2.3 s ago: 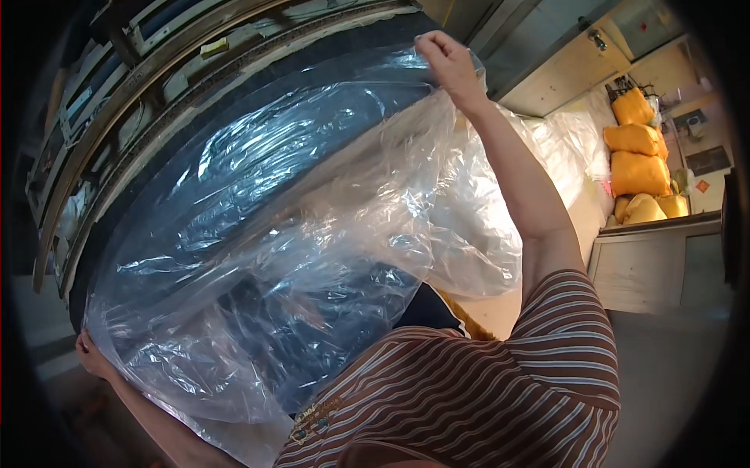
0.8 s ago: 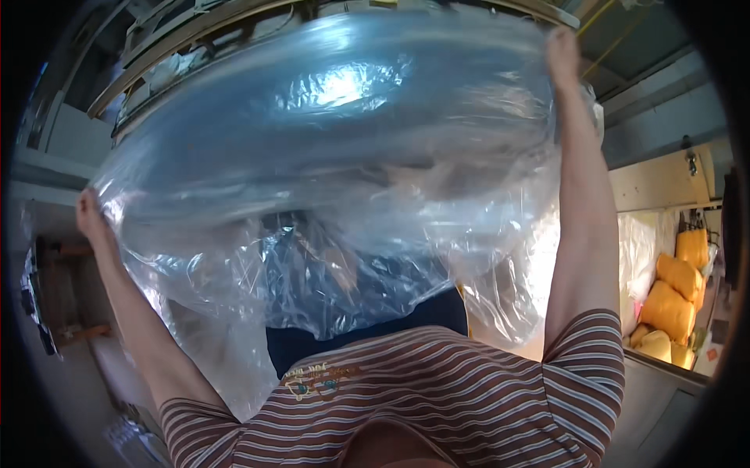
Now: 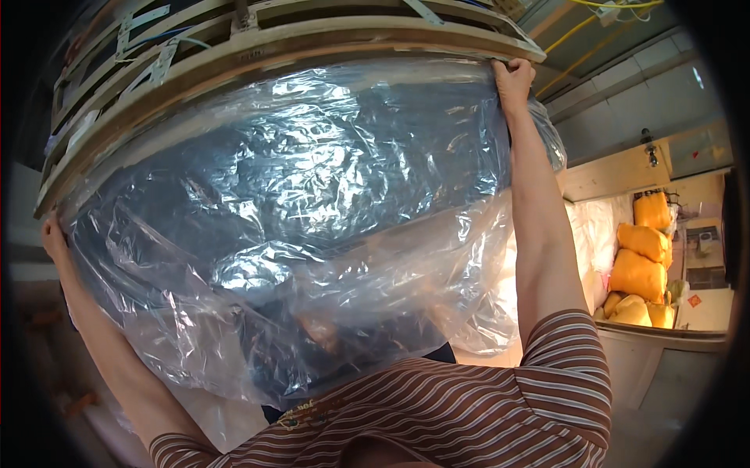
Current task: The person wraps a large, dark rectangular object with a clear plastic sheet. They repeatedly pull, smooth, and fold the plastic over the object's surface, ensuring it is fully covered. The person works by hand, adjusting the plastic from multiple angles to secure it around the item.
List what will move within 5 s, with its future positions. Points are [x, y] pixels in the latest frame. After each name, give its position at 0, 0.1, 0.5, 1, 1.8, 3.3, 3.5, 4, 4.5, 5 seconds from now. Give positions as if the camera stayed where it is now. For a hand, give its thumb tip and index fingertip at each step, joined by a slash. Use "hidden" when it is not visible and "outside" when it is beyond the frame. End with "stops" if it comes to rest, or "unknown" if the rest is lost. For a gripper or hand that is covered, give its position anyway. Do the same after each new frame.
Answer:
large clear plastic sheet: [311, 228] [320, 224] [325, 224] [382, 280] [426, 299] [241, 284] [211, 276] [316, 339] [360, 258] [342, 251]
left hand: [55, 211]/[59, 212] [56, 212]/[61, 211] [57, 215]/[60, 213] [106, 181]/[103, 154] [61, 274]/[65, 271] [79, 211]/[82, 213] [81, 213]/[85, 216] [80, 214]/[82, 214] [70, 251]/[70, 250] [69, 260]/[69, 259]
right hand: [499, 60]/[511, 64] [506, 61]/[518, 67] [499, 69]/[506, 74] [506, 160]/[514, 169] [594, 208]/[595, 208] [149, 252]/[153, 225] [140, 229]/[148, 232] [664, 353]/[663, 335] [540, 210]/[540, 206] [499, 119]/[500, 109]

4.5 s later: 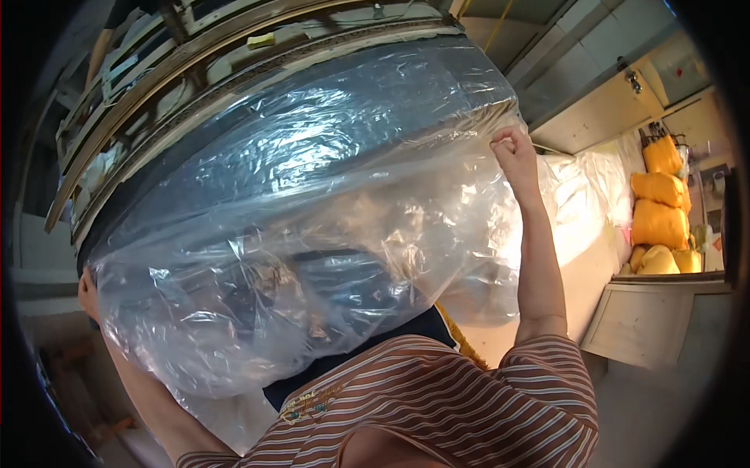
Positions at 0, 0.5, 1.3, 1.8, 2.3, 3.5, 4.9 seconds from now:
large clear plastic sheet: [311, 222] [297, 220] [287, 238] [294, 245] [295, 237] [300, 241] [304, 234]
left hand: [85, 271]/[86, 273] [85, 278]/[85, 279] [77, 389]/[76, 384] [81, 351]/[82, 344] [82, 328]/[86, 324] [79, 318]/[87, 311] [88, 348]/[90, 342]
right hand: [495, 145]/[494, 141] [419, 67]/[420, 59] [390, 93]/[388, 70] [400, 87]/[402, 68] [430, 60]/[446, 38] [450, 158]/[449, 154] [423, 76]/[434, 70]

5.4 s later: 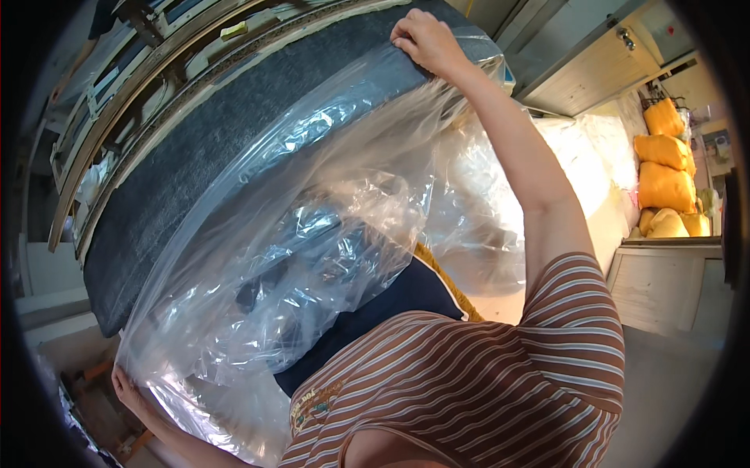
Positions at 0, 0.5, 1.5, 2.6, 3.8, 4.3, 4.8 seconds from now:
large clear plastic sheet: [293, 228] [270, 203] [267, 185] [298, 210] [319, 209] [333, 204] [323, 165]
left hand: [114, 370]/[116, 366] [77, 285]/[77, 285] [73, 262]/[76, 259] [98, 276]/[93, 269] [201, 106]/[203, 96] [81, 300]/[83, 304] [93, 298]/[92, 302]
right hand: [398, 39]/[400, 34] outside outside [354, 89]/[346, 60] [357, 153]/[371, 146] [547, 64]/[549, 65] [444, 16]/[451, 4]

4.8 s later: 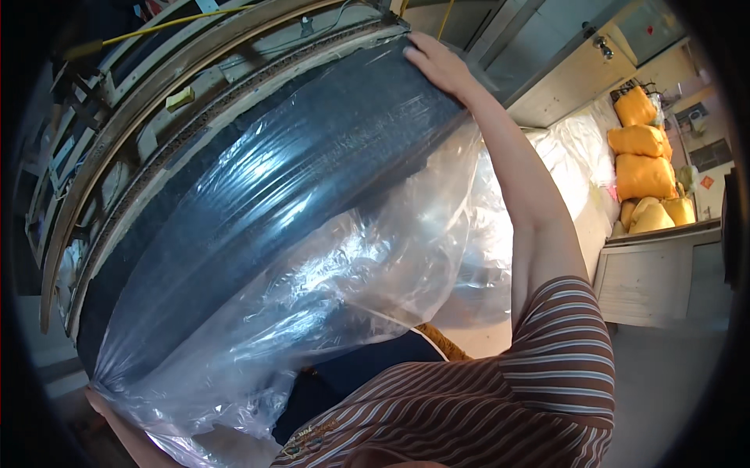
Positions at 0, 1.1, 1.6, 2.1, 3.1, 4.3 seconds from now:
large clear plastic sheet: [293, 240] [234, 337] [183, 337] [212, 387] [262, 295] [249, 310]
left hand: [87, 371]/[88, 374] [71, 353]/[74, 351] [71, 353]/[73, 352] [73, 354]/[75, 352] [85, 384]/[85, 382] [89, 428]/[86, 423]
right hand: [411, 55]/[418, 38] [297, 364]/[297, 354] [348, 328]/[326, 277] [646, 147]/[633, 117] [455, 117]/[457, 106] [286, 118]/[301, 112]

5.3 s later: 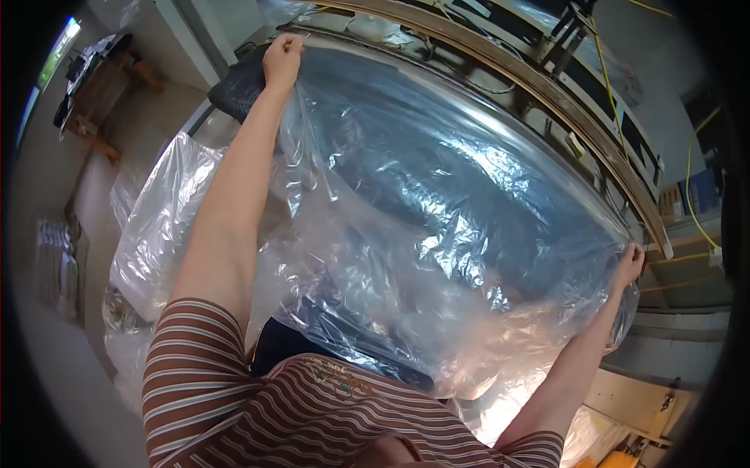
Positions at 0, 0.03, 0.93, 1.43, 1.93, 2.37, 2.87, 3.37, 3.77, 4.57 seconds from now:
large clear plastic sheet: [422, 228] [419, 229] [429, 222] [406, 188] [387, 199] [429, 243] [441, 262] [520, 301] [548, 292] [493, 277]
left hand: [296, 42]/[294, 42] [301, 39]/[299, 40] [286, 26]/[289, 31] [264, 23]/[273, 26] [236, 46]/[240, 46] [207, 36]/[195, 35] [445, 114]/[443, 102] [404, 91]/[395, 88] [348, 105]/[346, 103] [259, 77]/[260, 73]
right hand: [633, 241]/[632, 242] [632, 240]/[631, 242] [644, 244]/[638, 250] [648, 286]/[642, 282] [614, 305]/[622, 295] [570, 241]/[583, 221] [514, 369]/[515, 361] [612, 376]/[610, 374] [630, 338]/[650, 329] [658, 336]/[661, 334]

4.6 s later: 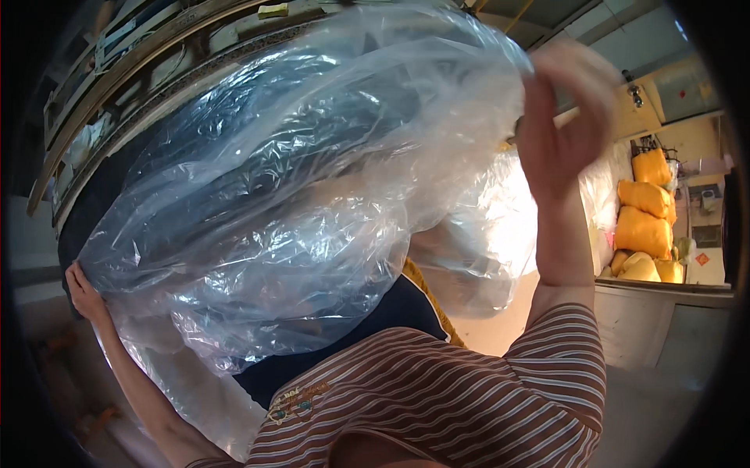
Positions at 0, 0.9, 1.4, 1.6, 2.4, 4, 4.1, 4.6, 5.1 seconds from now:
large clear plastic sheet: [299, 199] [278, 230] [266, 227] [273, 224] [296, 280] [296, 204] [293, 197] [299, 180] [298, 174]
left hand: [76, 268]/[75, 263] [74, 260]/[74, 257] [74, 256]/[75, 257] [76, 254]/[76, 254] [367, 272]/[350, 243] [229, 61]/[229, 64] [230, 60]/[224, 65] [239, 42]/[228, 57] [236, 45]/[226, 64]
right hand: [540, 57]/[540, 52] [404, 145]/[400, 148] [365, 183]/[366, 174] [403, 188]/[403, 181] [390, 243]/[383, 221] [318, 8]/[322, 7] [324, 21]/[328, 23] [340, 12]/[353, 9] outside/[371, 9]

